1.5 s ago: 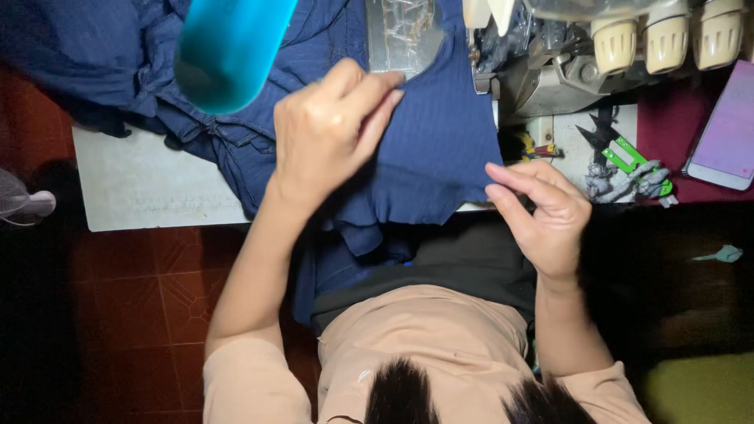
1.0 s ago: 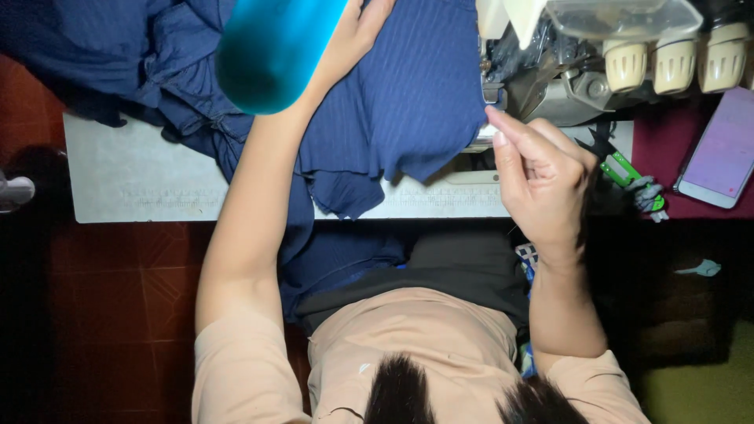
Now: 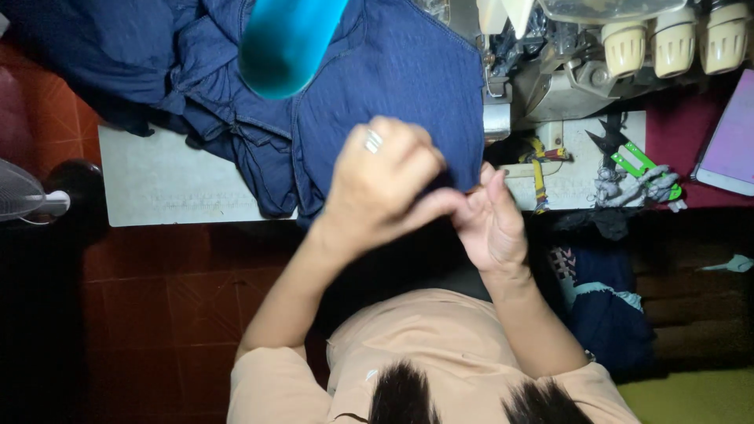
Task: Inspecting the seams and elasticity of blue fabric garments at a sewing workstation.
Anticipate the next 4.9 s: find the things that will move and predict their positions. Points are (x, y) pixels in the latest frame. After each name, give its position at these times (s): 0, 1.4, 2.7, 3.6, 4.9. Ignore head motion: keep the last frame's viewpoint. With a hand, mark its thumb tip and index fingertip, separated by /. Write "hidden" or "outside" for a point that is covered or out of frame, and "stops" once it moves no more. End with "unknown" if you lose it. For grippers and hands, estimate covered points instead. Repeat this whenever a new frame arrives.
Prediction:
blue crinkled garment: (395, 100) (416, 112) stops
long blue fabric strip: hidden hidden (440, 256) (386, 210) (433, 236)
green thread snips: (630, 157) (630, 157) (630, 157) (506, 220) (641, 148)
left hand: (469, 199)/(430, 167) (436, 45)/outside (320, 269)/(318, 254) (373, 151)/(370, 161) (415, 211)/(424, 206)
right hand: (500, 170)/(463, 150) (464, 242)/(461, 231) (589, 268)/(595, 250) (479, 243)/(493, 222) (413, 303)/(500, 170)

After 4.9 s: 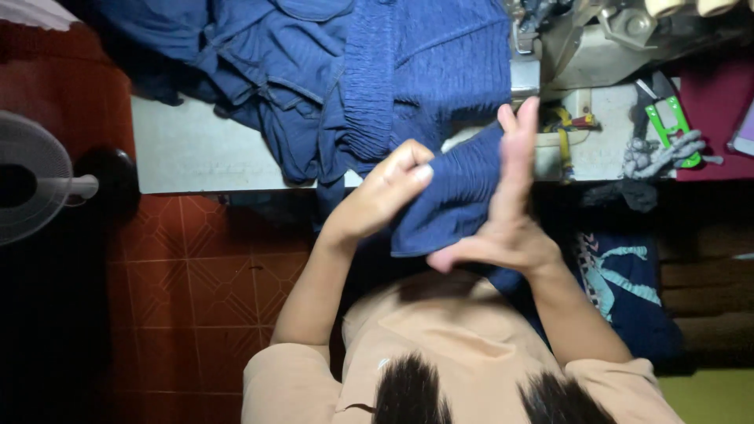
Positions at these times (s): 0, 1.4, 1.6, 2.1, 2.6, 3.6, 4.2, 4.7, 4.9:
long blue fabric strip: (448, 194) (504, 236) (498, 240) (509, 122) (407, 238) (545, 185) (495, 169) (495, 181) (494, 181)
left hand: (429, 171)/(438, 169) (374, 238)/(377, 234) (323, 281)/(326, 282) (521, 321)/(529, 288) (153, 217)/(169, 214) (512, 169)/(532, 154) (500, 151)/(502, 145) (474, 171)/(493, 168) (473, 174)/(498, 165)
right hand: (425, 262)/(517, 120) (499, 234)/(498, 233) (491, 235)/(487, 231) (501, 234)/(501, 200) (682, 274)/(610, 253) (550, 190)/(539, 128) (500, 187)/(497, 163) (512, 162)/(502, 160) (519, 162)/(502, 165)

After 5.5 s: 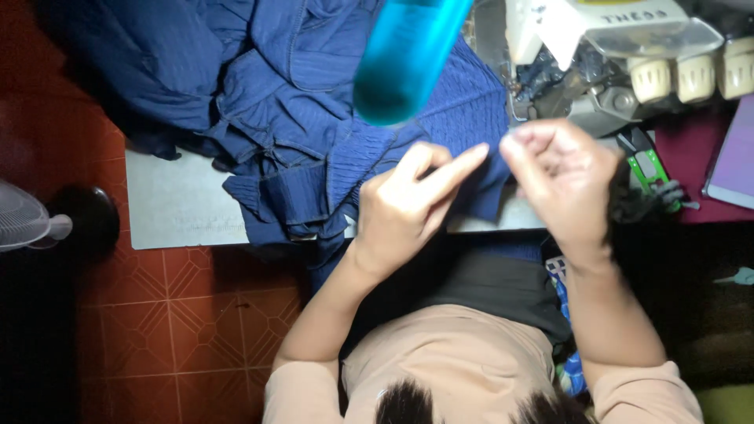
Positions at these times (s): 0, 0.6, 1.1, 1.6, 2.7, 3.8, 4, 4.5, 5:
blue crinkled garment: (418, 130) (418, 130) (439, 159) (434, 81) (420, 122) (453, 141) (452, 144) (456, 140) (478, 145)
long blue fabric strip: (483, 188) (479, 142) (470, 147) (494, 143) hidden hidden hidden hidden hidden
left hand: (458, 175)/(485, 152) (458, 120)/(475, 98) (479, 56)/(481, 31) (499, 113)/(488, 105) (501, 138)/(526, 113) (505, 217)/(503, 215) (510, 213)/(499, 215) (516, 208)/(498, 211) (541, 163)/(495, 153)
right hand: (505, 141)/(514, 134) (504, 87)/(505, 96) (515, 144)/(499, 101) (517, 136)/(503, 101) (497, 203)/(495, 185) (501, 235)/(499, 201) (505, 231)/(499, 206) (508, 225)/(503, 216) (507, 221)/(505, 215)

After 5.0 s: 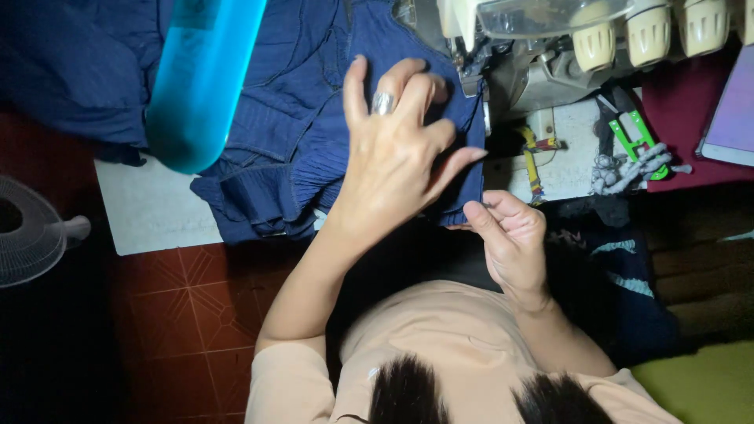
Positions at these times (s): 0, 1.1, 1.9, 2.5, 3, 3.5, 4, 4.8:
blue crinkled garment: (430, 130) (379, 141) (373, 101) (409, 154) (351, 82) (315, 69) (324, 116) (346, 152)
left hand: (485, 152)/(436, 143) (459, 242)/(462, 232) (445, 142)/(461, 139) (424, 105)/(439, 96) (449, 182)/(467, 144) (421, 119)/(447, 84) (451, 130)/(439, 98) (466, 167)/(481, 103)
right hand: (471, 208)/(470, 201) (484, 208)/(468, 195) (476, 207)/(466, 217) (472, 170)/(464, 191) (474, 127)/(478, 165) (490, 116)/(491, 174) (444, 166)/(453, 177) (467, 215)/(463, 219)

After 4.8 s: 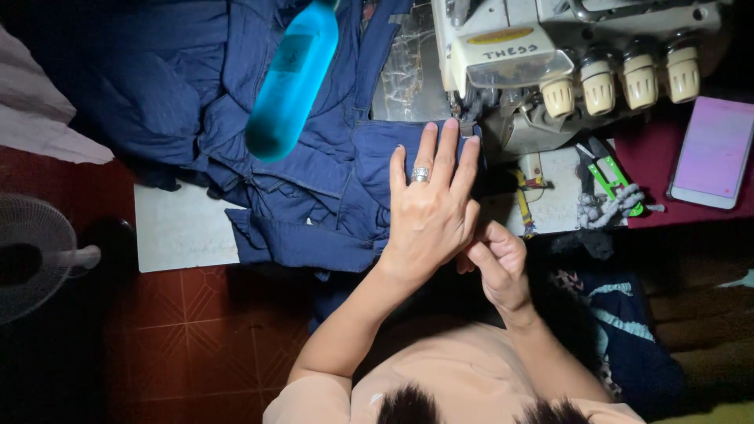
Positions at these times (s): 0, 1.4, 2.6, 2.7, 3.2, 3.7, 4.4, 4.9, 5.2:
blue crinkled garment: (371, 171) (396, 226) (390, 253) (390, 253) (390, 253) (399, 206) (422, 213) (414, 195) (408, 208)
long blue fabric strip: hidden (401, 326) (406, 270) (406, 279) (478, 279) (561, 276) hidden hidden hidden
left hand: (466, 193)/(478, 141) (377, 335)/(373, 343) (433, 286)/(372, 189) (397, 243)/(358, 167) (365, 252)/(348, 200) (447, 268)/(423, 238) (499, 375)/(499, 356) (397, 96)/(380, 114) (393, 101)/(382, 112)
right hand: (468, 241)/(465, 245) (439, 322)/(434, 322) (440, 322)/(422, 313) (447, 330)/(421, 328) (634, 316)/(613, 290) (670, 333)/(672, 330) (444, 246)/(435, 213) (424, 232)/(415, 214) (419, 269)/(408, 257)

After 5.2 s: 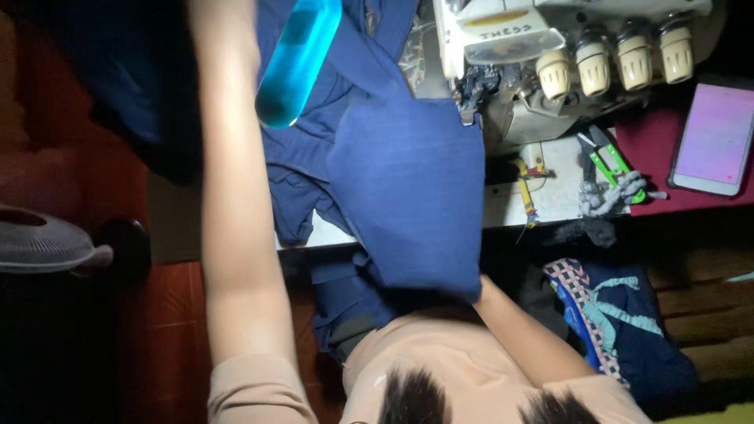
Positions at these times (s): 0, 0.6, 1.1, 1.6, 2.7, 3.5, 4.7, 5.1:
blue crinkled garment: (412, 188) (391, 188) (410, 184) (397, 179) (406, 228) (447, 245) (444, 250) (442, 262)
left hand: (397, 87)/(387, 98) (308, 206)/(324, 203) (385, 273)/(390, 252) (400, 293)/(411, 273) (338, 374)/(334, 363) (470, 382)/(481, 367) (457, 367)/(474, 352) (403, 301)/(418, 277)
right hand: (425, 258)/(414, 245) (448, 237)/(450, 226) (428, 236)/(454, 237) (393, 289)/(392, 290) (465, 218)/(503, 176) (465, 365)/(468, 351) (474, 363)/(470, 346) outside

